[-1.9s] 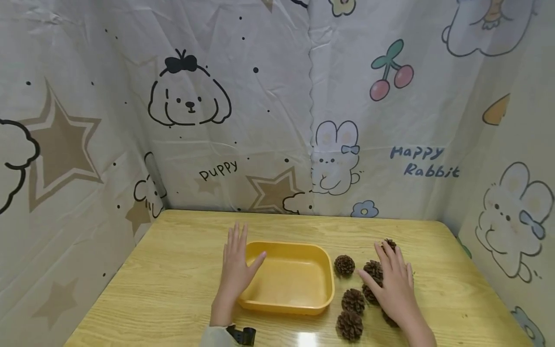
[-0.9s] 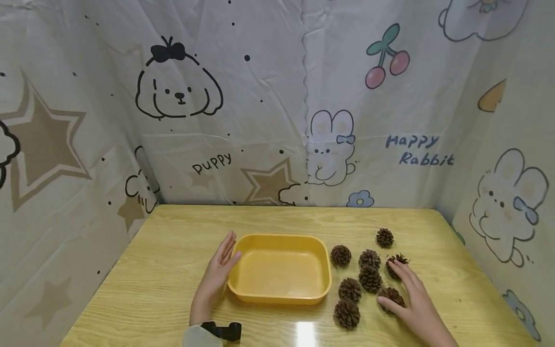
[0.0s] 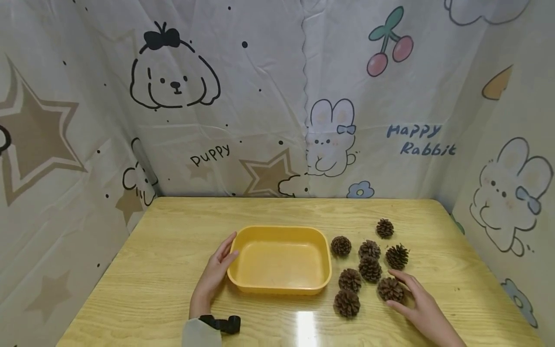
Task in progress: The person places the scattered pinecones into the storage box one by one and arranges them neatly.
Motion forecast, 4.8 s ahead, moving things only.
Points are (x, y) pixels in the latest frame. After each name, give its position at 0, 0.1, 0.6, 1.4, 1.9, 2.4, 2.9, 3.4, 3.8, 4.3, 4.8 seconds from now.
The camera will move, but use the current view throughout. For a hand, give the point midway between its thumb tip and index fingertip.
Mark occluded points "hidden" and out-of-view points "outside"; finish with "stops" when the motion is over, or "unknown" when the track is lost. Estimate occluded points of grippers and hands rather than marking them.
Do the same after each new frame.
brown pinecone: (391, 290) (391, 290) (390, 290) (391, 290) (393, 287) (390, 284) (382, 279) (370, 270) (360, 267) (342, 262) (324, 258)
right hand: (381, 282) (381, 283) (380, 284) (380, 283) (382, 279) (381, 276) (375, 270) (366, 263) (355, 259) (338, 256) (321, 252)

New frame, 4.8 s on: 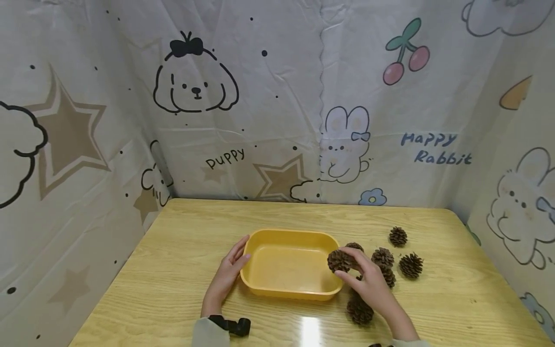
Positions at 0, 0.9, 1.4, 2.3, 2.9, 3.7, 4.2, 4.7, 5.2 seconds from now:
brown pinecone: (340, 261) (319, 257) (307, 254) (287, 252) (277, 252) (272, 252) (269, 255) stops
right hand: (335, 256) (313, 253) (302, 251) (282, 249) (271, 249) (267, 250) stops

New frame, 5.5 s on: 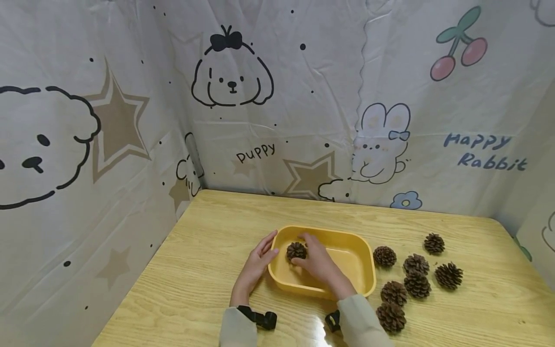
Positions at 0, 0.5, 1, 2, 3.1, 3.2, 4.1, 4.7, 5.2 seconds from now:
brown pinecone: (390, 318) (390, 318) (390, 318) (390, 318) (390, 318) (390, 318) (392, 315) (393, 308) (392, 297)
right hand: (294, 245) (304, 246) (320, 248) (364, 268) (384, 305) (383, 308) (383, 308) (386, 302) (388, 291)

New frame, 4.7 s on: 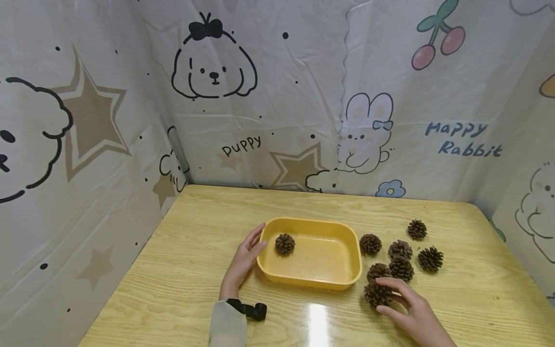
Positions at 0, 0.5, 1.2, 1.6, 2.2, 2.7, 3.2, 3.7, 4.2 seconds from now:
brown pinecone: (377, 294) (377, 283) (364, 270) (353, 261) (335, 252) (325, 247) (317, 245) (311, 244) (307, 246)
right hand: (372, 288) (373, 278) (362, 267) (351, 259) (333, 249) (322, 244) (314, 242) (306, 241) (301, 242)

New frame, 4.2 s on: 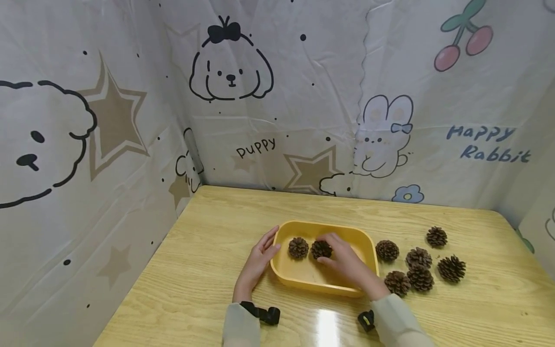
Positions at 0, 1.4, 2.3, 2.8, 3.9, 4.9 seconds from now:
right hand: (315, 246) (310, 243) (321, 237) (342, 237) (437, 242) (448, 256)

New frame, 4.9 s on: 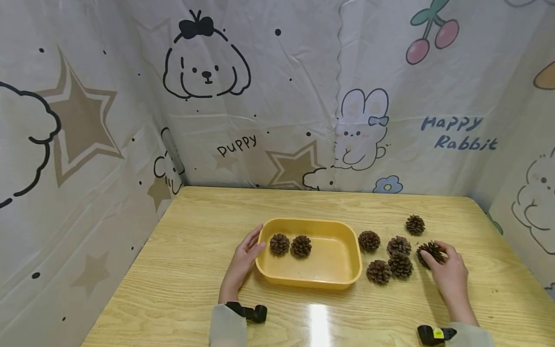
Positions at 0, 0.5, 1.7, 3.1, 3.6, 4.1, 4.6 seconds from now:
dark spiky pinecone: (430, 254) (430, 255) (415, 239) (341, 239) (329, 241) (322, 244) (316, 245)
right hand: (426, 243) (426, 243) (410, 232) (338, 234) (324, 237) (316, 239) (310, 240)

